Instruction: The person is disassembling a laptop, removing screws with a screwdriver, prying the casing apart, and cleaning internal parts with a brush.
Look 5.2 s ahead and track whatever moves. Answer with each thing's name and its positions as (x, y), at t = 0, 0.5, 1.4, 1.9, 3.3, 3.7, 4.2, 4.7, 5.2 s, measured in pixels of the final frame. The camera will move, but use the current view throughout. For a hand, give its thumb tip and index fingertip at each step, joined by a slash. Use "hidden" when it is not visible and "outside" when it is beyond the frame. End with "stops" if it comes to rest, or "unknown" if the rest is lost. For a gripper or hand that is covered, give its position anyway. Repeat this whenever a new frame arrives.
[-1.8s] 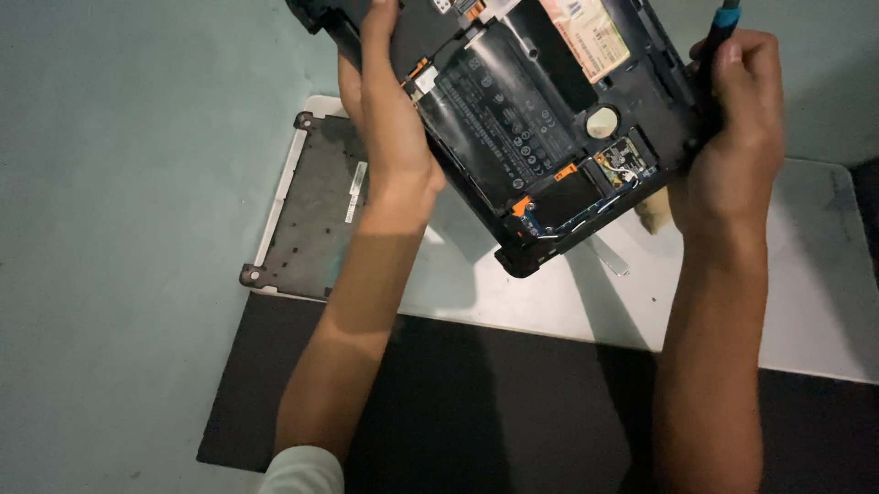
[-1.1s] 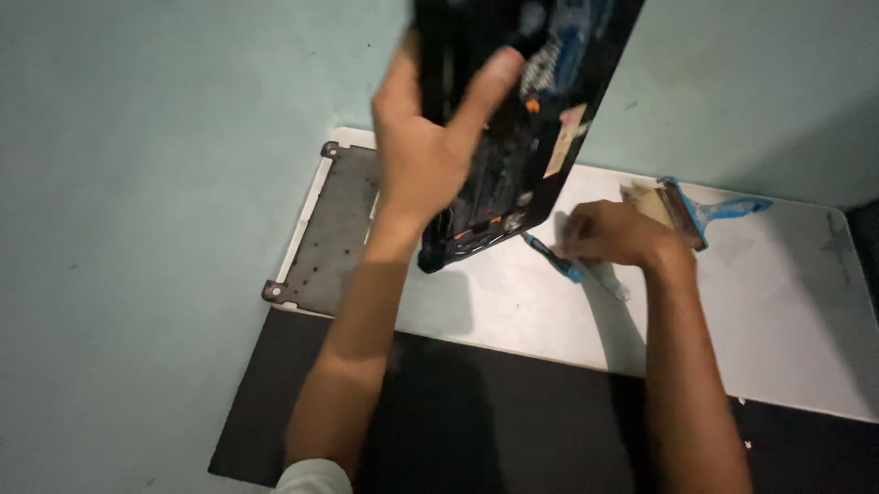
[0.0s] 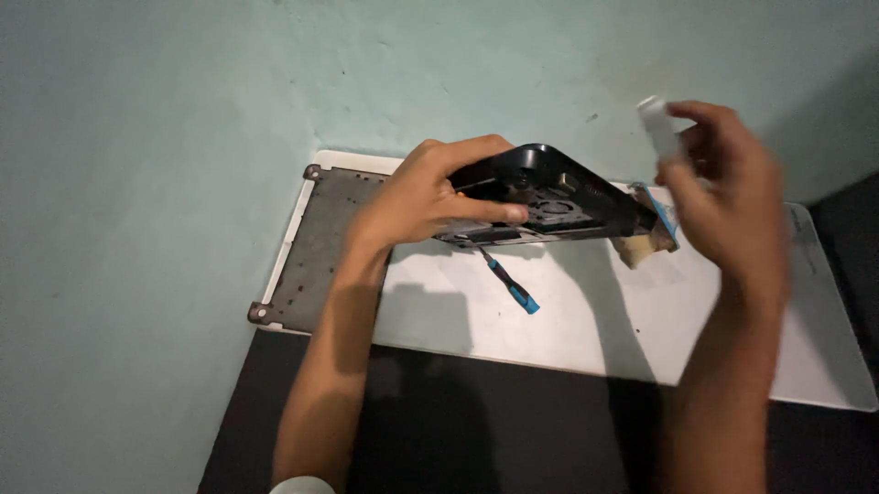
black laptop with open underside: (543, 199) (536, 199) (541, 211) (535, 203) (536, 205) (535, 205) (545, 213) (545, 210) (539, 246)
flat metal pry tool: (663, 134) (611, 166) (593, 187) (600, 178) (594, 179) (590, 183) (606, 198) (600, 219) (594, 243)
left hand: (524, 215)/(525, 187) (516, 215)/(521, 185) (521, 228)/(531, 189) (515, 221)/(523, 182) (522, 223)/(527, 185) (522, 221)/(529, 184) (534, 232)/(539, 197) (536, 229)/(539, 198) (524, 264)/(550, 221)
right hand: (667, 168)/(656, 130) (635, 184)/(618, 172) (608, 184)/(610, 204) (611, 173)/(616, 188) (605, 174)/(615, 191) (601, 175)/(611, 192) (623, 191)/(631, 210) (615, 179)/(634, 221) (609, 246)/(618, 254)

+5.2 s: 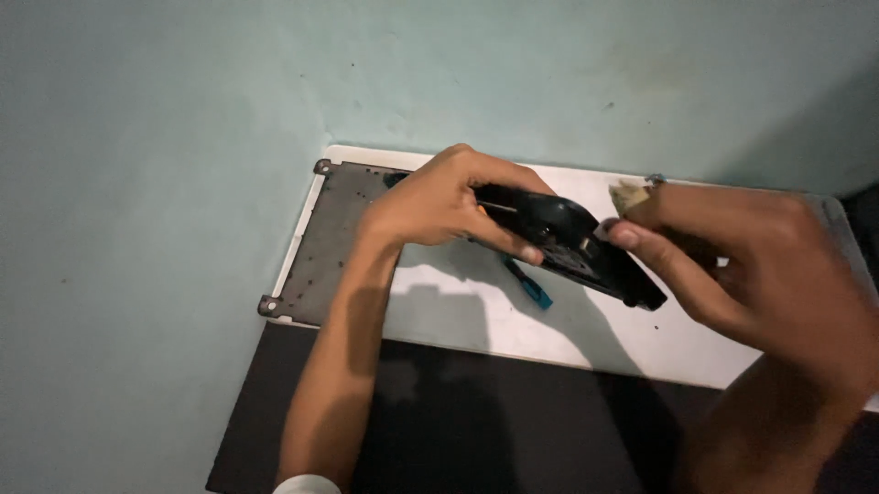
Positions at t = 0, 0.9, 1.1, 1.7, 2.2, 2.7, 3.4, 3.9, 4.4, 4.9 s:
black laptop with open underside: (549, 240) (540, 222) (545, 218) (541, 207) (545, 227) (555, 236) (550, 224) (515, 217) stops
flat metal pry tool: (606, 229) (575, 192) (558, 170) (567, 183) (574, 194) (575, 185) (605, 212) (619, 226) (613, 229) (611, 226)
left hand: (534, 260)/(561, 215) (551, 229)/(545, 205) (564, 224)/(553, 199) (580, 210)/(552, 194) (584, 232)/(578, 204) (630, 256)/(606, 219) (633, 243)/(607, 208) (598, 266)/(612, 211) (598, 269)/(600, 214) (610, 220)/(597, 212)
right hand: (623, 239)/(633, 248) (625, 188)/(641, 205) (628, 171)/(650, 200) (656, 145)/(683, 175) (653, 171)/(693, 219) (675, 171)/(671, 181) (697, 168)/(716, 195) (663, 223)/(664, 225) (650, 222)/(671, 252) (659, 216)/(686, 235)

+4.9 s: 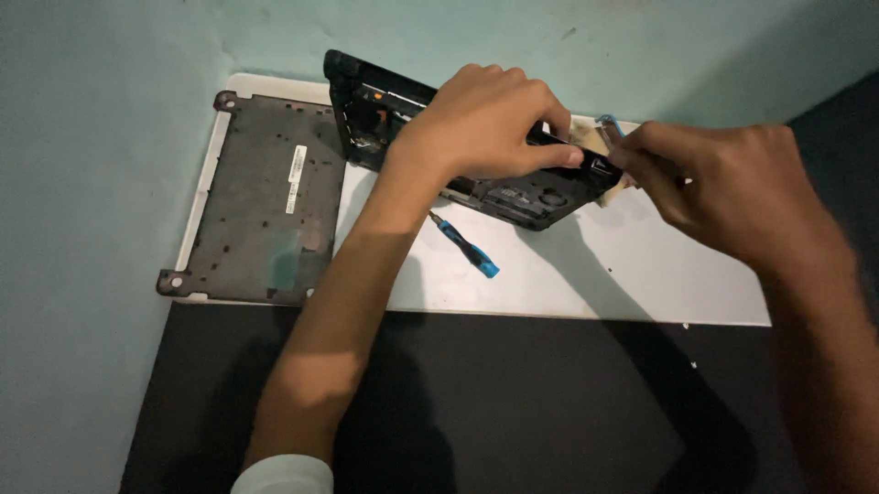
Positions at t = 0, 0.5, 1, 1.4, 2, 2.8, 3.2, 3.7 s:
black laptop with open underside: (474, 154) (474, 148) (477, 148) (473, 148) (478, 148) (626, 19) outside outside
blue and black screwdriver: (466, 246) (466, 246) (466, 246) (466, 246) (466, 246) (466, 246) (567, 163) outside
flat metal pry tool: (615, 152) (609, 143) (616, 146) (619, 143) (624, 152) hidden hidden (540, 231)
left hand: (582, 154)/(563, 146) (585, 145)/(575, 131) (590, 135)/(569, 123) (588, 135)/(561, 133) (590, 132)/(569, 117) outside outside outside
right hand: (627, 150)/(653, 170) (618, 147)/(639, 170) (638, 143)/(651, 160) (635, 143)/(640, 155) (641, 134)/(632, 157) (477, 255)/(490, 168) (496, 206)/(491, 195) (731, 20)/(720, 40)

